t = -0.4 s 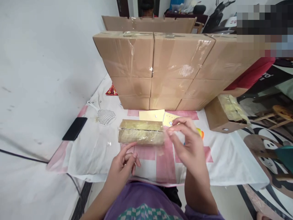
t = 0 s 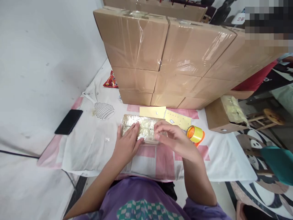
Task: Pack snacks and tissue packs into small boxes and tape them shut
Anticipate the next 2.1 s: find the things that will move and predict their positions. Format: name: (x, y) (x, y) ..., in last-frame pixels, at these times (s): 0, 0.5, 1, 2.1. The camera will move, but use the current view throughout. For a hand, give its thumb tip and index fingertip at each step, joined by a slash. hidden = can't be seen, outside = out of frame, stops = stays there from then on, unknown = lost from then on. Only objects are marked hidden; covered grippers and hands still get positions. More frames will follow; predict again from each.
strip of clear tape: (155, 134) (151, 128) (171, 130) hidden
left hand: (141, 138)/(141, 124) (149, 145)/(149, 134) (147, 140)/(147, 128) (145, 140)/(151, 135)
right hand: (154, 135)/(156, 139) (151, 123)/(152, 124) (175, 126)/(176, 131) (173, 123)/(170, 120)

